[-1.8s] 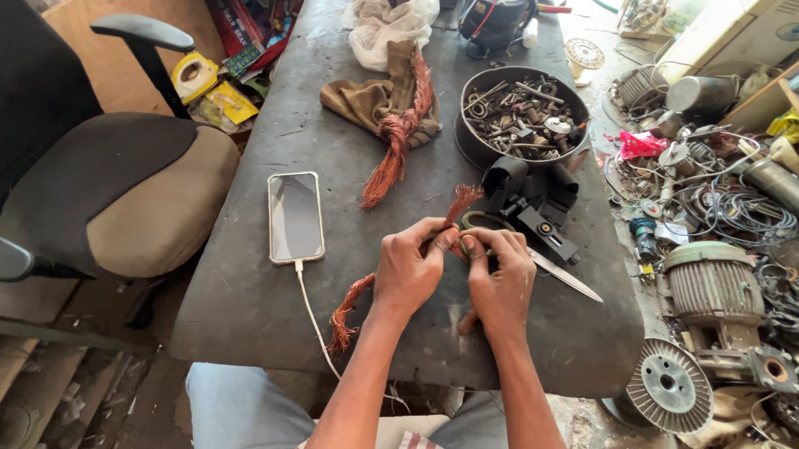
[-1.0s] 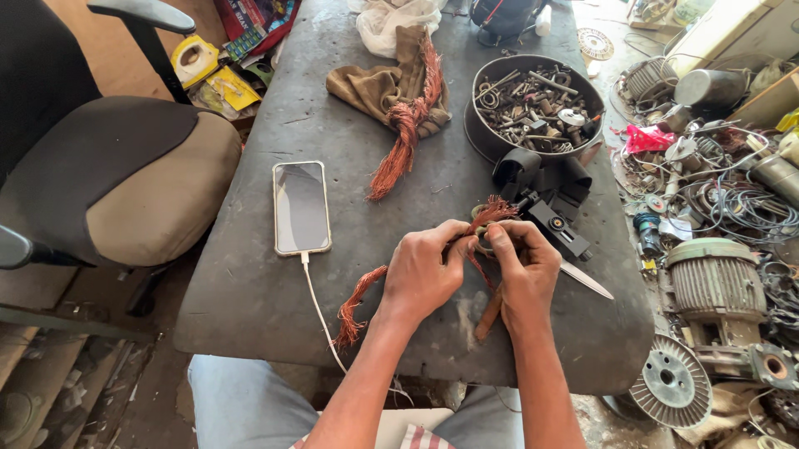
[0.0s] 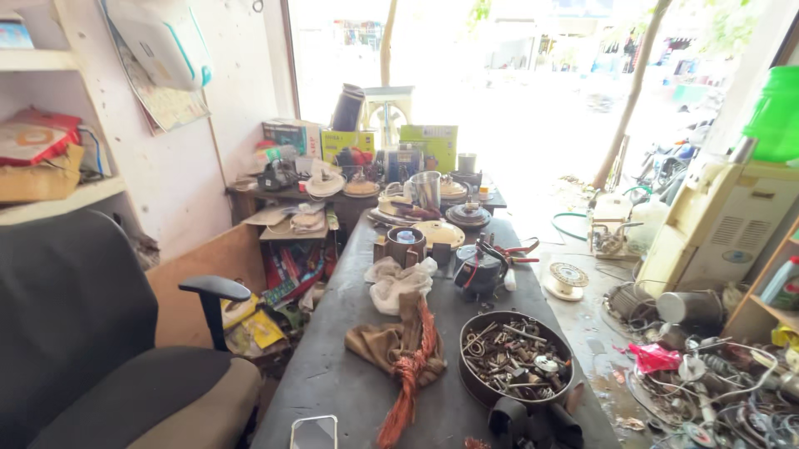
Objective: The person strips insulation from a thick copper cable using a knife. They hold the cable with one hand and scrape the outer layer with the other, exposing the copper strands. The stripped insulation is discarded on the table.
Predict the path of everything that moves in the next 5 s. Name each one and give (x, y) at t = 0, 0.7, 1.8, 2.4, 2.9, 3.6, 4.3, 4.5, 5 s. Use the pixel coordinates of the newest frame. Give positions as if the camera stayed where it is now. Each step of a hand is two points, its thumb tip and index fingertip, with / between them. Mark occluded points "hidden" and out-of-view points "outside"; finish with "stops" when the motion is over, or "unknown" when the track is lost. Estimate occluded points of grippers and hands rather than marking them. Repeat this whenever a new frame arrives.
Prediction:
frayed copper cable bundle: (474, 444) (469, 394) (463, 400) (460, 404) (466, 401) (457, 397) (450, 391) (450, 389) (464, 399)
left hand: (449, 407)/(452, 399) (467, 405)/(466, 396) (469, 404)/(466, 397) (468, 406)/(466, 399) (467, 405)/(466, 399) (465, 398)/(462, 393) (458, 390)/(458, 386) (458, 389)/(456, 390) (468, 405)/(466, 399)
right hand: (501, 383)/(506, 377) (488, 394)/(507, 391) (498, 408)/(522, 396) (518, 396)/(533, 395) (487, 396)/(513, 390) (510, 398)/(539, 395) (472, 397)/(471, 397) (470, 404)/(471, 403) (496, 389)/(497, 388)

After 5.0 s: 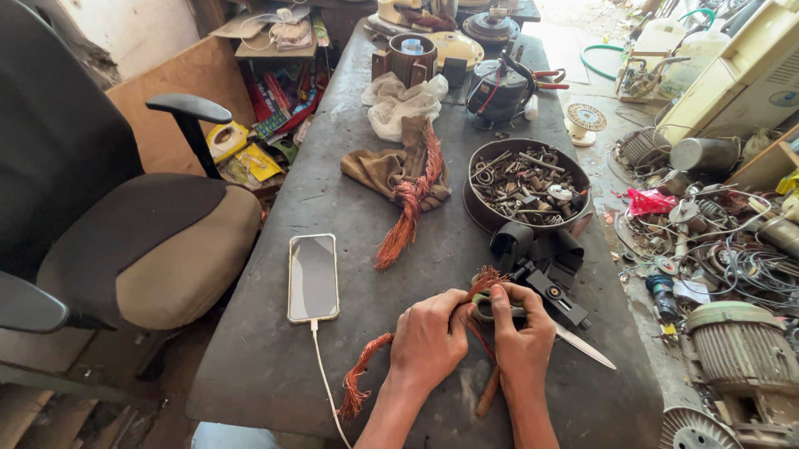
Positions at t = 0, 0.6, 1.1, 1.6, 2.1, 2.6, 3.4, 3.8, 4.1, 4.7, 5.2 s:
frayed copper cable bundle: (464, 301) (452, 297) (460, 300) (457, 299) (456, 299) (449, 295) (458, 298) (459, 296) (452, 293) stops
left hand: (468, 305)/(467, 300) (463, 297)/(460, 294) (465, 301)/(463, 297) (465, 300)/(463, 296) (464, 298)/(461, 295) (462, 294)/(458, 292) (465, 298)/(461, 297) (465, 297)/(462, 294) (463, 293)/(459, 289) stops
right hand: (497, 292)/(498, 291) (509, 302)/(506, 308) (508, 294)/(513, 283) (501, 295)/(511, 280) (507, 302)/(515, 307) (528, 307)/(548, 306) (486, 296)/(500, 294) (498, 293)/(511, 293) (499, 298)/(518, 303) (490, 298)/(505, 291) (492, 300)/(499, 295)

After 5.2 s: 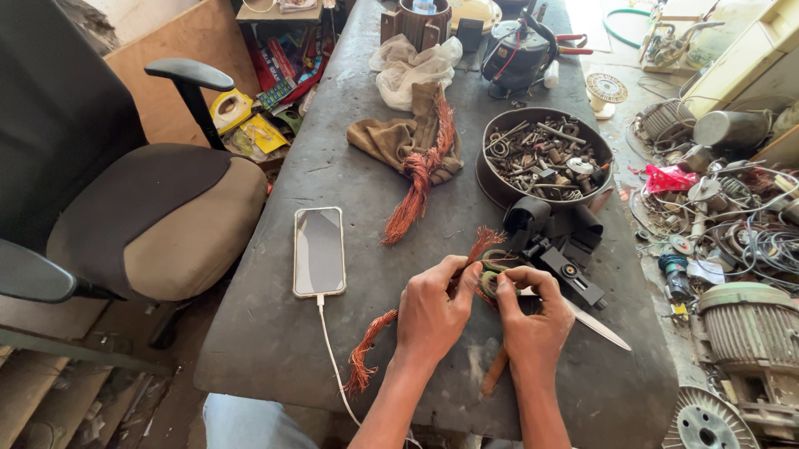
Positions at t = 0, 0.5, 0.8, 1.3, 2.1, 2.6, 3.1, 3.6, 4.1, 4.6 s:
right hand: (504, 280)/(512, 275) (506, 281)/(527, 255) (501, 275)/(514, 268) (489, 276)/(497, 265) (491, 286)/(483, 279) (512, 278)/(523, 255) (508, 274)/(519, 249) (504, 273)/(514, 260) (513, 274)/(519, 275) (501, 279)/(514, 267)

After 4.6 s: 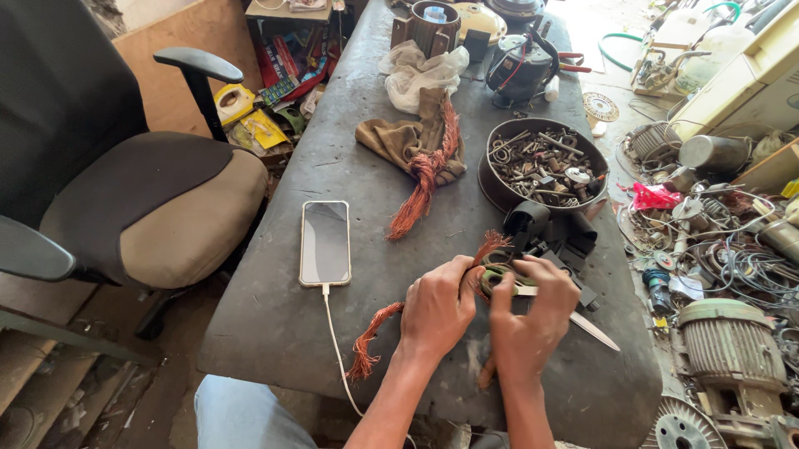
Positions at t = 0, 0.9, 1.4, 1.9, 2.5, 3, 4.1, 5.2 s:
frayed copper cable bundle: (469, 269) (474, 268) (473, 271) (470, 267) (472, 271) (468, 267) (468, 268) (476, 285)
left hand: (478, 268)/(473, 267) (481, 268)/(475, 269) (481, 270)/(474, 273) (479, 265)/(474, 266) (481, 268)/(475, 270) (476, 265)/(471, 266) (476, 265)/(474, 261) (492, 290)/(492, 282)
right hand: (506, 277)/(520, 266) (537, 269)/(543, 260) (506, 269)/(516, 270) (514, 285)/(521, 284) (505, 273)/(520, 256) (490, 281)/(495, 279) (485, 292)/(484, 283) (608, 325)/(608, 325)

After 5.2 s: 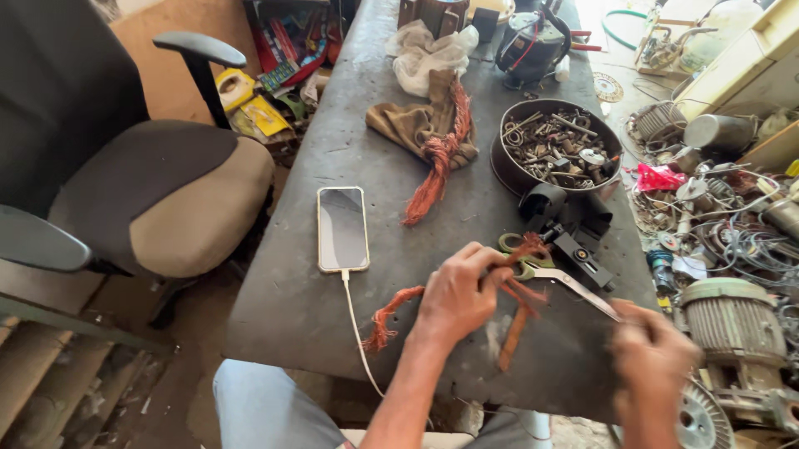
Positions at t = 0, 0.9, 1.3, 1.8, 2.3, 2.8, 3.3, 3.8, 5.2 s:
frayed copper cable bundle: (492, 267) (492, 255) (494, 253) (498, 255) (496, 252) (496, 251) (499, 255) (497, 253) (504, 266)
left hand: (508, 272)/(508, 265) (501, 257)/(496, 251) (501, 260)/(497, 251) (501, 261)/(500, 251) (505, 257)/(498, 249) (505, 255)/(496, 249) (507, 260)/(500, 250) (506, 257)/(500, 250) (514, 272)/(508, 264)
right hand: (619, 306)/(619, 306) (520, 259)/(541, 242) (529, 266)/(543, 251) (517, 267)/(539, 254) (519, 273)/(543, 264) (539, 267)/(546, 263) (520, 265)/(536, 248) (519, 278)/(521, 272) (523, 271)/(554, 260)

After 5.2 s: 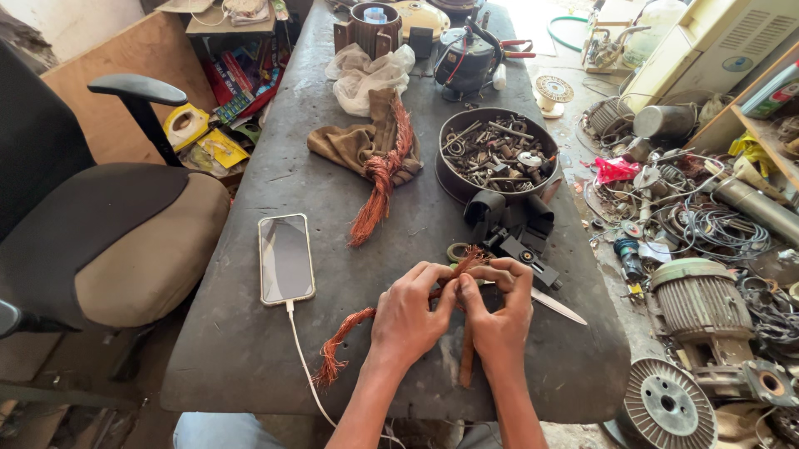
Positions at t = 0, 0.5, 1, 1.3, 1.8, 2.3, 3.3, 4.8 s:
right hand: (466, 280)/(494, 266) (465, 286)/(492, 272) (490, 282)/(515, 266) (498, 276)/(523, 264) (487, 274)/(513, 257) (483, 280)/(510, 263) (482, 271)/(508, 257) (491, 278)/(519, 281)

